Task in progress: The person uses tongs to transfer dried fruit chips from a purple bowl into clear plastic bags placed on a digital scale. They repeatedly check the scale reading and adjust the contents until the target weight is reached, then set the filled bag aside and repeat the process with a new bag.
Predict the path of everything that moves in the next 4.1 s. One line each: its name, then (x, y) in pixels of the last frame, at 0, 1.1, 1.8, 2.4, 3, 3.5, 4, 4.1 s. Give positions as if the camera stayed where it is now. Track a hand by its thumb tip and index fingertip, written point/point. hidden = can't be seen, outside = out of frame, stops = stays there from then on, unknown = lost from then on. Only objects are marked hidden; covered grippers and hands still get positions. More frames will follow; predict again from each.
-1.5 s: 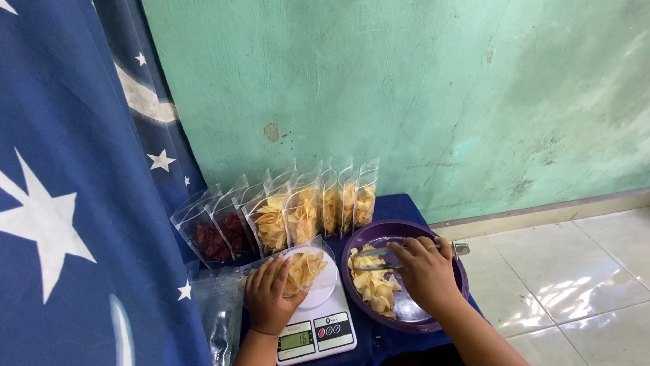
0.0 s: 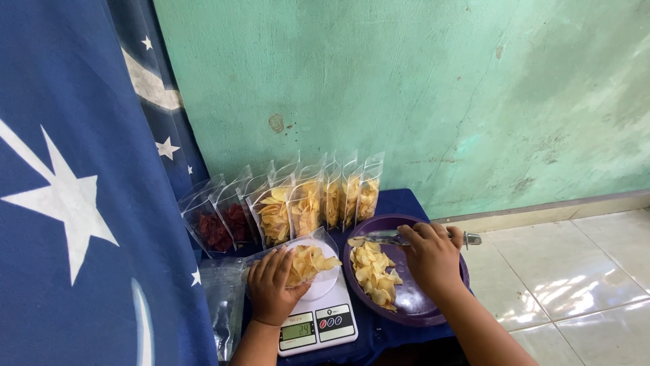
metal tongs: (411, 239) (394, 252) (381, 250) (386, 246) (413, 235) (414, 241) (381, 250) (381, 249)
right hand: (403, 246)/(400, 232) (393, 260)/(377, 245) (384, 258)/(365, 244) (385, 250)/(371, 243) (406, 241)/(400, 230) (411, 252)/(402, 233) (379, 258)/(366, 244) (375, 256)/(366, 245)

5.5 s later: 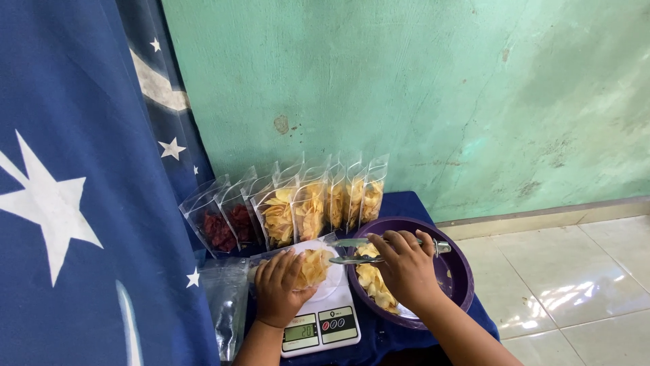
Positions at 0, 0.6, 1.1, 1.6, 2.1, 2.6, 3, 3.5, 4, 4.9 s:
metal tongs: (384, 249) (382, 255) (383, 254) (421, 252) (424, 261) (434, 263) (408, 262) (378, 253) (420, 263) (399, 270)
right hand: (379, 260)/(372, 238) (375, 273)/(366, 245) (374, 267)/(370, 248) (410, 260)/(409, 244) (415, 274)/(412, 249) (419, 273)/(420, 250) (398, 271)/(399, 248) (373, 262)/(366, 245) (411, 271)/(412, 254) (394, 278)/(385, 262)

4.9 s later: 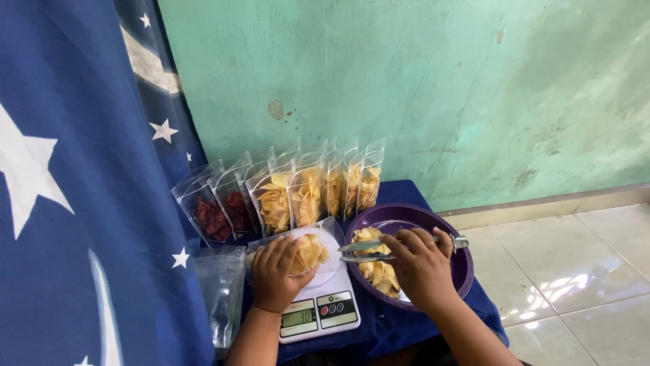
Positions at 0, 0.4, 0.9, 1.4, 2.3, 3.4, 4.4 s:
metal tongs: (398, 248) (384, 243) (398, 240) (425, 243) (426, 254) stops
clear plastic bag of yellow chips: (300, 253) (300, 253) (299, 250) (297, 248) (287, 240) (295, 230) (295, 230)
left hand: (317, 268)/(299, 242) (315, 271)/(302, 243) (315, 266)/(295, 239) (315, 262)/(293, 238) (302, 256)/(271, 233) (267, 261)/(251, 242) (274, 259)/(268, 256)
right hand: (393, 257)/(384, 240) (382, 249)/(366, 241) (395, 246)/(385, 235) (421, 253)/(412, 237) (411, 249)/(425, 242) stops

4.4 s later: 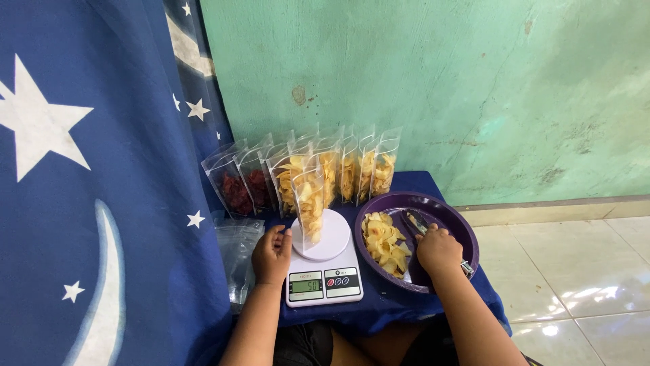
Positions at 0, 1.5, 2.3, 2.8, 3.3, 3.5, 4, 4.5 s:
metal tongs: (434, 240) (434, 243) (432, 222) (381, 232) (429, 220) (437, 227) (403, 229) (367, 232)
clear plastic bag of yellow chips: (310, 206) (311, 202) (301, 229) (304, 234) (300, 229) (300, 229) (301, 231) (305, 234)
left hand: (288, 231)/(283, 228) (327, 226)/(303, 210) (285, 241)/(279, 218) (285, 241)/(282, 219) (284, 241)/(277, 218) (285, 240)/(277, 218) (289, 241)/(278, 218) (288, 239)/(283, 219)
right hand: (418, 235)/(435, 229) (418, 235)/(434, 229) (411, 229)/(417, 205) (372, 240)/(363, 231) (418, 227)/(415, 213) (426, 241)/(422, 219) (397, 237)/(387, 219) (362, 250)/(352, 221)

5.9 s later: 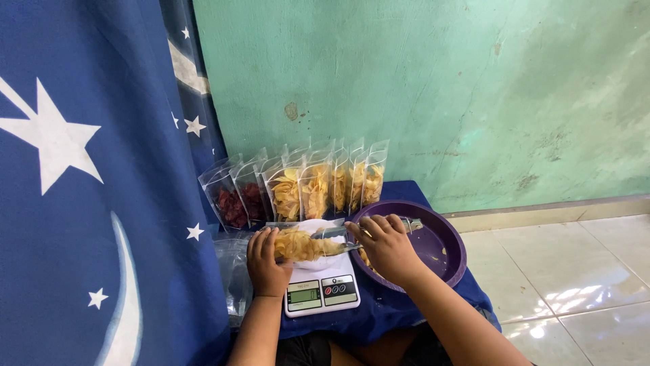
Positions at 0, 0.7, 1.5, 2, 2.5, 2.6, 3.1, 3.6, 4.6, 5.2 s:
metal tongs: (366, 235) (390, 227) (422, 226) (388, 239) (381, 251) (383, 250) (391, 235) (390, 233) (392, 236) (418, 228)
right hand: (362, 242)/(349, 228) (385, 231)/(374, 225) (418, 237)/(409, 216) (380, 254)/(374, 229) (367, 260)/(369, 240) (367, 257)/(369, 240) (386, 243)/(374, 227) (386, 240)/(375, 230) (387, 244)/(376, 231) (409, 232)/(404, 223)

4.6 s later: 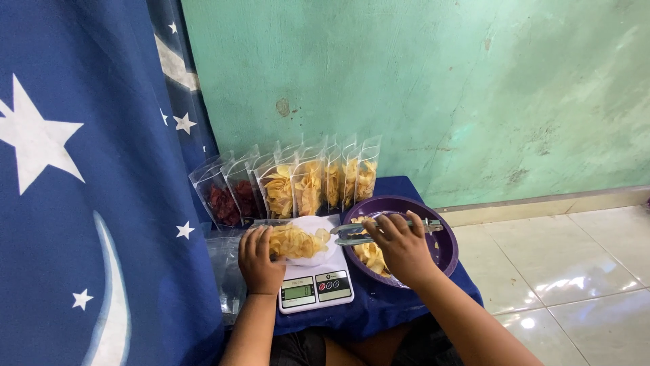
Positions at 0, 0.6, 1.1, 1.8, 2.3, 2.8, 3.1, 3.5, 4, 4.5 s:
metal tongs: (384, 231) (410, 223) (414, 231) (420, 245) stops
clear plastic bag of yellow chips: (294, 240) (291, 237) (289, 237) (287, 233) (308, 207) stops
left hand: (280, 249)/(270, 227) (279, 250)/(267, 227) (279, 249)/(266, 227) (273, 244)/(263, 226) (321, 241)/(303, 225) (271, 235)/(267, 231) (268, 234)/(271, 239) stops
right hand: (380, 239)/(368, 226) (401, 227)/(395, 217) (395, 237)/(395, 215) (408, 241)/(423, 236) stops

